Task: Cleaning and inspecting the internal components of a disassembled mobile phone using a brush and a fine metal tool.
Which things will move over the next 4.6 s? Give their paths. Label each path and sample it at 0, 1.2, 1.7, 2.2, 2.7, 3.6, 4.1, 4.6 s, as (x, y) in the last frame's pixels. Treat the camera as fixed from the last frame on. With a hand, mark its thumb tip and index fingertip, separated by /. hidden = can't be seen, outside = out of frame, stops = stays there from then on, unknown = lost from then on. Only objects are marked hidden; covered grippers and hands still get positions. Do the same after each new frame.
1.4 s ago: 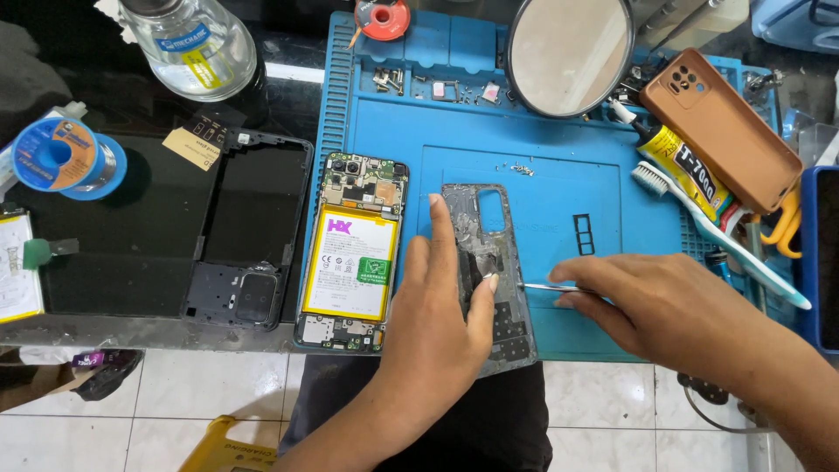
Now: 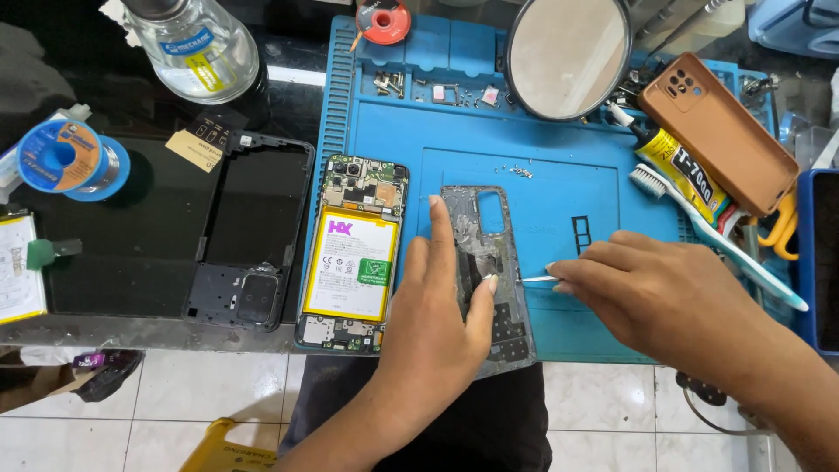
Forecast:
gray phone back cover: (489, 279) (489, 280) (507, 295) stops
metal tweezers: (574, 277) (575, 268) (588, 312) (586, 310) (591, 314) (591, 307) stops
left hand: (493, 282)/(432, 197) (491, 281)/(432, 196) (506, 299)/(479, 219) stops
right hand: (572, 292)/(557, 271) (572, 279)/(564, 267) (588, 326)/(578, 305) (586, 326)/(576, 304) (594, 329)/(583, 304) (601, 324)/(590, 305) (600, 323)/(588, 302) (596, 324)/(589, 298)

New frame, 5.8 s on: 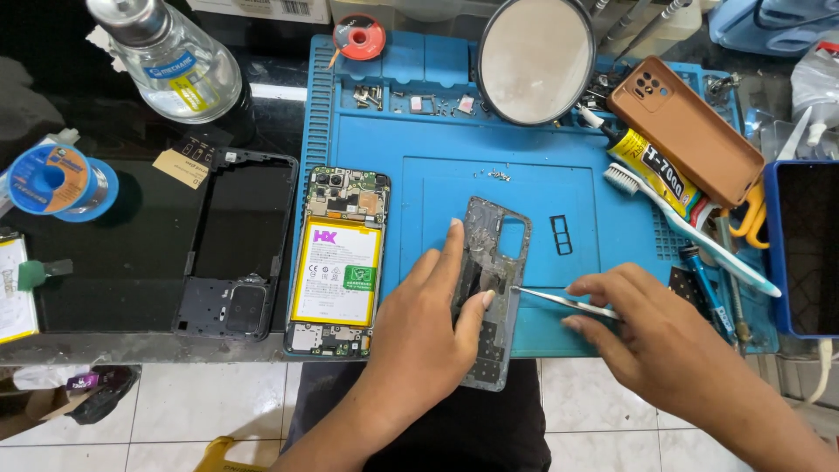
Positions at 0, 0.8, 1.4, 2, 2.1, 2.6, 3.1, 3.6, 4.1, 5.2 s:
metal tweezers: (572, 303) (570, 296) (572, 296) (572, 291) (573, 293) (573, 290) stops
right hand: (578, 322)/(572, 298) (579, 314)/(572, 292) (583, 315)/(578, 297) (586, 312)/(574, 286) (580, 316)/(575, 287) (584, 311)/(579, 293) (584, 304)/(580, 287) (576, 305)/(573, 290) (577, 294)/(574, 278) (571, 298)/(566, 285)

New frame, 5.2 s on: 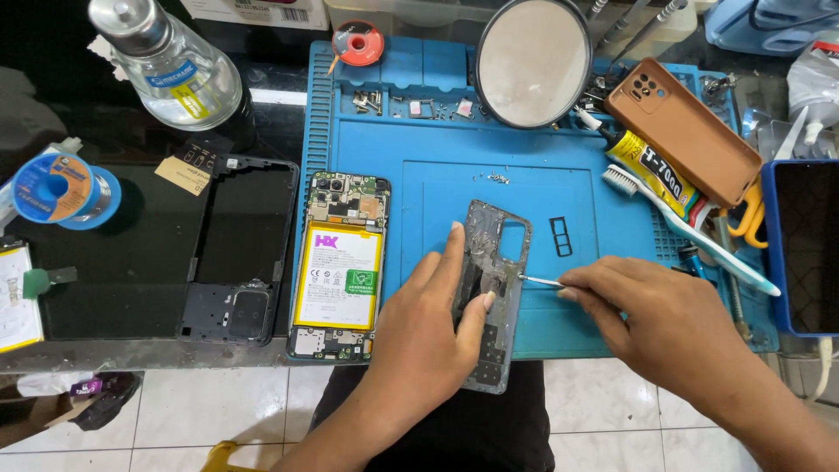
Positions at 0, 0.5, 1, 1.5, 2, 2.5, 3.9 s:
gray phone back cover: (490, 296) (491, 295) (490, 295) (489, 295) (491, 295) (491, 294) (469, 296)
metal tweezers: (573, 287) (577, 285) (576, 281) (573, 278) (576, 278) (575, 279) (596, 319)
left hand: (489, 296)/(455, 223) (488, 297)/(456, 222) (489, 296)/(456, 222) (489, 296)/(456, 222) (489, 296)/(455, 222) (489, 296)/(456, 222) (480, 302)/(451, 250)
right hand: (570, 299)/(565, 286) (572, 300)/(563, 277) (575, 297)/(570, 281) (571, 293)/(563, 275) (572, 293)/(568, 272) (567, 290)/(560, 271) (586, 328)/(573, 307)

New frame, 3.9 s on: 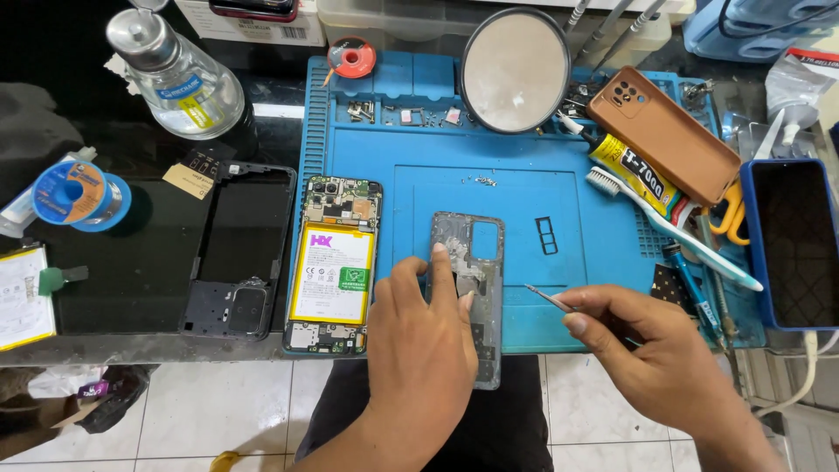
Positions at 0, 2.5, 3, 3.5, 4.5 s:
metal tweezers: (582, 316) hidden hidden (453, 454) (499, 345)

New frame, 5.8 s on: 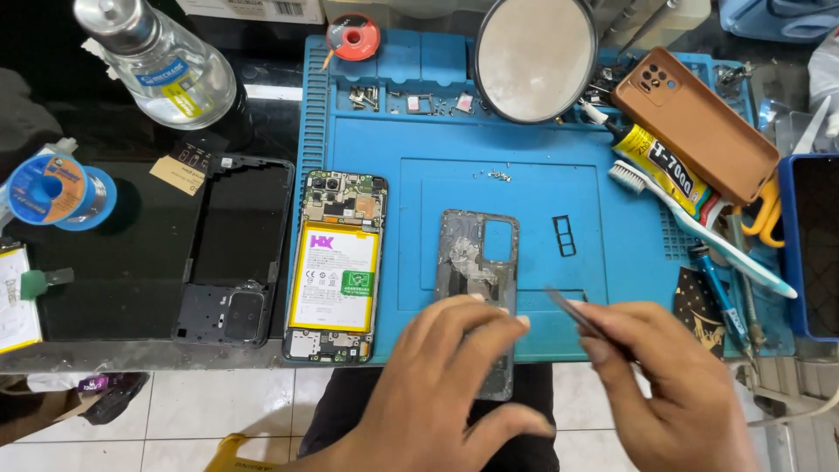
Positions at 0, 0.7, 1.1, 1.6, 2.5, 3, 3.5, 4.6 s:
gray phone back cover: (476, 302) (480, 345) stops
metal tweezers: (599, 333) (664, 364) (629, 379) (592, 376) (559, 367) (568, 366) (577, 370) (559, 364)
left hand: (536, 402)/(522, 332) (495, 385)/(496, 383) (496, 379)/(502, 377) (490, 378)/(505, 375) (501, 372)/(507, 375) (498, 382)/(506, 378) stops
right hand: (588, 346)/(577, 310) (636, 363)/(623, 323) (567, 343)/(571, 342) (546, 349)/(551, 335) (526, 344)/(533, 338) (530, 329)/(535, 318) (534, 338)/(541, 328) (519, 338)/(525, 317)

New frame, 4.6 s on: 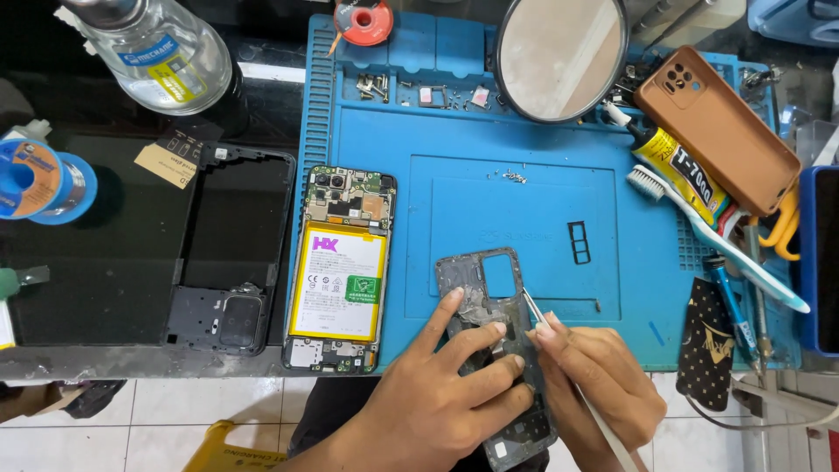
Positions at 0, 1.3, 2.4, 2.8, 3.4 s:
metal tweezers: (579, 382) (591, 367) (602, 376) (593, 371) (588, 364)
right hand: (537, 351)/(545, 330) (547, 322)/(566, 312) (551, 333)/(558, 328) (541, 327)/(546, 324) (540, 322)/(553, 315)

